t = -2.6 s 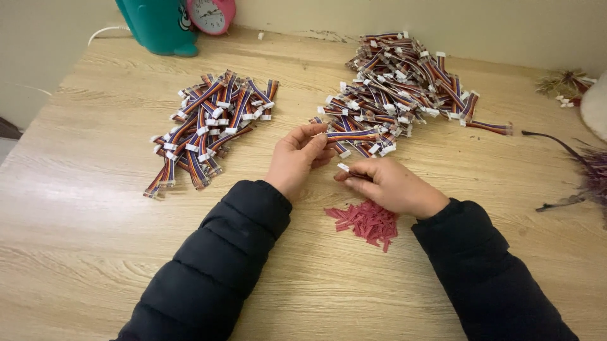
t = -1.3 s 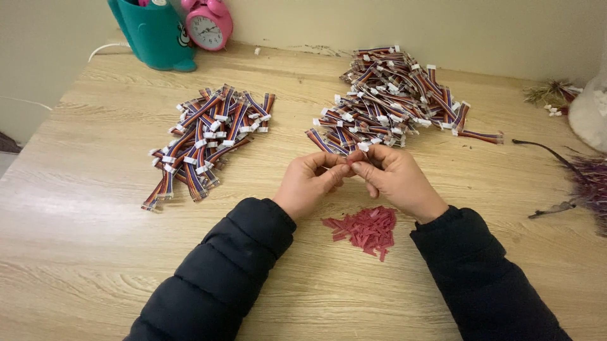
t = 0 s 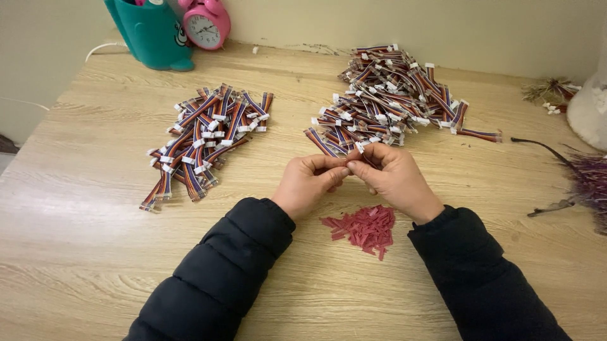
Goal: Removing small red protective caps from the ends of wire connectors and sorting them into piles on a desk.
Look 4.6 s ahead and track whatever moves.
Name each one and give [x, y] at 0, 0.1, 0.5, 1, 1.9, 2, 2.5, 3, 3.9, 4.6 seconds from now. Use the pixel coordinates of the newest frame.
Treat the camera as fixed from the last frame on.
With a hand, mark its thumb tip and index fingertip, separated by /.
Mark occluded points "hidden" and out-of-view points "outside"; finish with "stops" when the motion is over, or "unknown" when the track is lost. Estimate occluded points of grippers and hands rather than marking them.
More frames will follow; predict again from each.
striped ribbon cable with white connector: [348, 163] [348, 163] [347, 164] [350, 166] [361, 155] [361, 156] [352, 164] [352, 163] [345, 163] [345, 155]
striped ribbon cable with white connector: [371, 158] [371, 159] [368, 161] [365, 167] [369, 174] [367, 176] [378, 158] [377, 158] [369, 166] [374, 162]
left hand: [347, 172]/[346, 163] [346, 172]/[345, 163] [348, 171]/[347, 164] [347, 175]/[346, 168] [338, 162]/[339, 163] [340, 164]/[340, 164] [344, 168]/[346, 171] [346, 168]/[348, 170] [346, 161]/[347, 165] [337, 162]/[338, 150]
right hand: [350, 165]/[350, 158] [352, 166]/[352, 161] [353, 168]/[351, 162] [349, 169]/[350, 166] [355, 179]/[355, 189] [352, 185]/[354, 187] [356, 159]/[353, 154] [360, 157]/[355, 160] [348, 170]/[349, 153] [351, 164]/[347, 145]

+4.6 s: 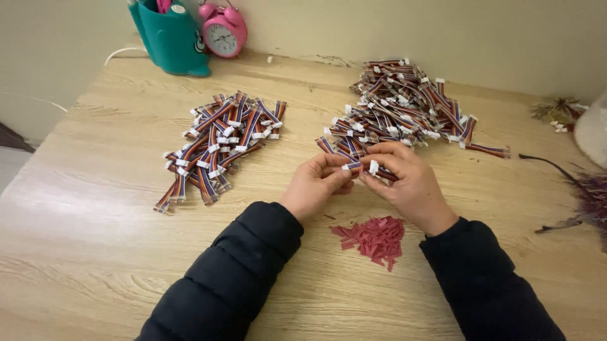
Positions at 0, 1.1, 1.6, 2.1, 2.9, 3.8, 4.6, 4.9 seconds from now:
striped ribbon cable with white connector: [357, 166] [359, 170] [357, 171] [360, 169] [364, 172] [360, 177] stops
striped ribbon cable with white connector: [387, 174] [381, 178] [382, 180] [382, 177] [374, 180] [366, 181] stops
left hand: [348, 172]/[349, 160] [350, 173]/[342, 162] [350, 174]/[342, 160] [349, 171]/[346, 161] [346, 174]/[346, 166] [349, 177]/[350, 170] [355, 180]/[358, 171] [355, 178]/[358, 168]
right hand: [363, 175]/[361, 156] [360, 180]/[359, 165] [360, 181]/[354, 167] [356, 181]/[357, 157] [374, 177]/[371, 179] stops

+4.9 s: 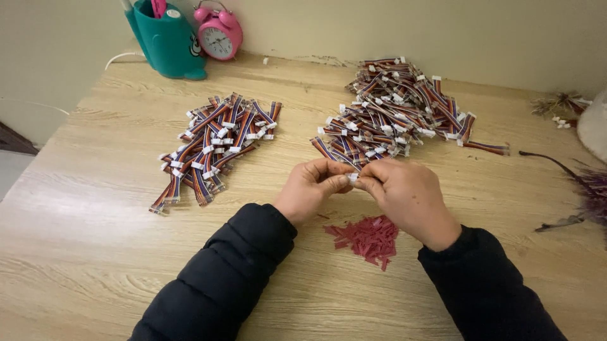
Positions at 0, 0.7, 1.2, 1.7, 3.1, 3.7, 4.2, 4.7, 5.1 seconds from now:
striped ribbon cable with white connector: [349, 177] [268, 133] stops
striped ribbon cable with white connector: [360, 179] [348, 177] [337, 153] [341, 162] [345, 182] [346, 183] [358, 176] stops
small red plastic strip: [323, 216] [323, 216] [321, 218] hidden [343, 169] [345, 174] [349, 176] [350, 178] [345, 179]
left hand: [349, 178]/[352, 168] [309, 152]/[310, 137] [312, 150]/[311, 143] [321, 157]/[320, 150] [341, 165]/[343, 170] [345, 174]/[344, 177] [342, 165]/[344, 166] [341, 173]/[340, 160] [342, 173]/[339, 159]
right hand: [358, 177]/[362, 182] [353, 180]/[351, 171] [324, 214]/[338, 216] [336, 195]/[332, 190] [347, 170]/[352, 164] [341, 182]/[345, 167] [348, 179]/[351, 164] [347, 185]/[352, 172] [345, 183]/[348, 173]

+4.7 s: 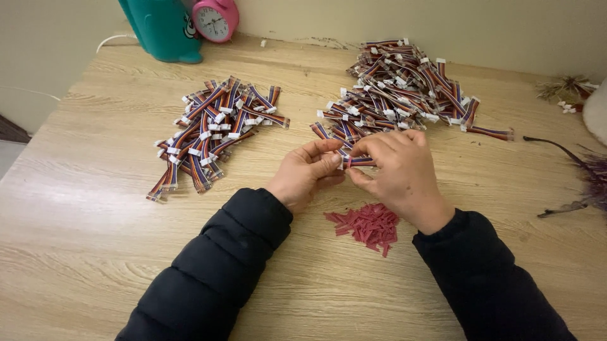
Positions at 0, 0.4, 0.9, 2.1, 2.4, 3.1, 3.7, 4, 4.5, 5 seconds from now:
striped ribbon cable with white connector: [360, 162] [359, 163] [359, 163] [357, 157] [334, 132] [320, 117] [335, 123] [341, 124] [357, 143] [350, 163]
striped ribbon cable with white connector: hidden hidden hidden hidden hidden [346, 140] [373, 126] [411, 141] [381, 160] [366, 166]
left hand: [341, 157]/[341, 145] [342, 158]/[339, 143] [343, 158]/[342, 151] [329, 154]/[332, 145] [307, 140]/[310, 131] [296, 129]/[295, 122] [308, 136]/[310, 127] [313, 138]/[314, 128] [331, 149]/[331, 141] [343, 162]/[347, 152]
right hand: [347, 169]/[353, 156] [346, 167]/[349, 157] [343, 169]/[346, 159] [411, 218]/[405, 211] [392, 165]/[389, 158] [354, 164]/[358, 157] [399, 153]/[378, 127] [397, 143]/[398, 131] [357, 165]/[367, 138] [364, 165]/[370, 174]

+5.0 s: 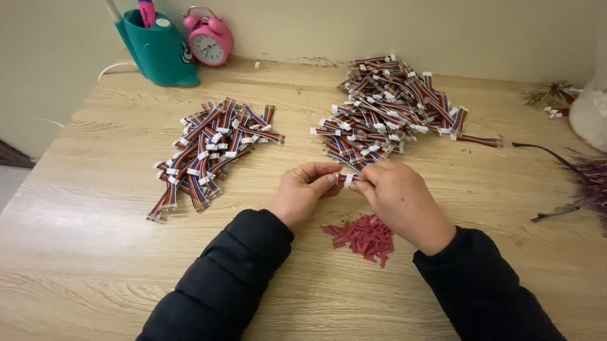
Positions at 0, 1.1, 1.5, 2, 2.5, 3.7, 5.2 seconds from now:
striped ribbon cable with white connector: [342, 178] [345, 181] [344, 181] [253, 117] [245, 132] stops
striped ribbon cable with white connector: [358, 180] [355, 182] [354, 182] [383, 163] [381, 140] [365, 166] [365, 189]
striped ribbon cable with white connector: hidden hidden hidden hidden hidden [338, 169] [347, 161]
left hand: [337, 177]/[340, 166] [341, 178]/[344, 167] [342, 180]/[346, 169] [241, 129]/[235, 118] [309, 159]/[301, 130] [350, 177]/[342, 157] [326, 166]/[330, 158]
right hand: [357, 179]/[362, 188] [354, 181]/[352, 187] [353, 183]/[350, 189] [371, 174]/[378, 164] [374, 142]/[372, 128] [332, 156]/[339, 177] [348, 198]/[345, 197]

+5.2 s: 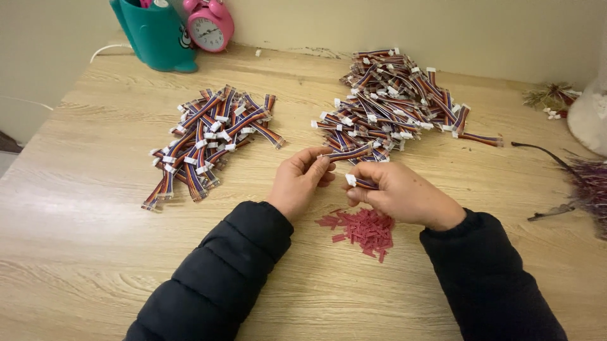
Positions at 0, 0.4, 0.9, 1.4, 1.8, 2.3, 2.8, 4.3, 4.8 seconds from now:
striped ribbon cable with white connector: [366, 184] [369, 175] [379, 160] [376, 162] [367, 165] [362, 171] [368, 169] [355, 174] [354, 174]
striped ribbon cable with white connector: [348, 154] [349, 156] [343, 163] [343, 166] [342, 167] [339, 169] [342, 168] [343, 172] [343, 173]
left hand: [326, 159]/[331, 151] [328, 160]/[333, 152] [328, 159]/[333, 149] [331, 162]/[335, 154] [333, 165]/[336, 160] [338, 168]/[334, 161] [337, 165]/[334, 155] [340, 173]/[342, 165] [342, 174]/[343, 166]
right hand: [349, 192]/[345, 191] [350, 184]/[349, 188] [355, 165]/[354, 167] [351, 178]/[349, 162] [346, 171]/[345, 161] [349, 180]/[349, 163] [339, 178]/[341, 169] [349, 172]/[354, 179] [344, 172]/[349, 180]

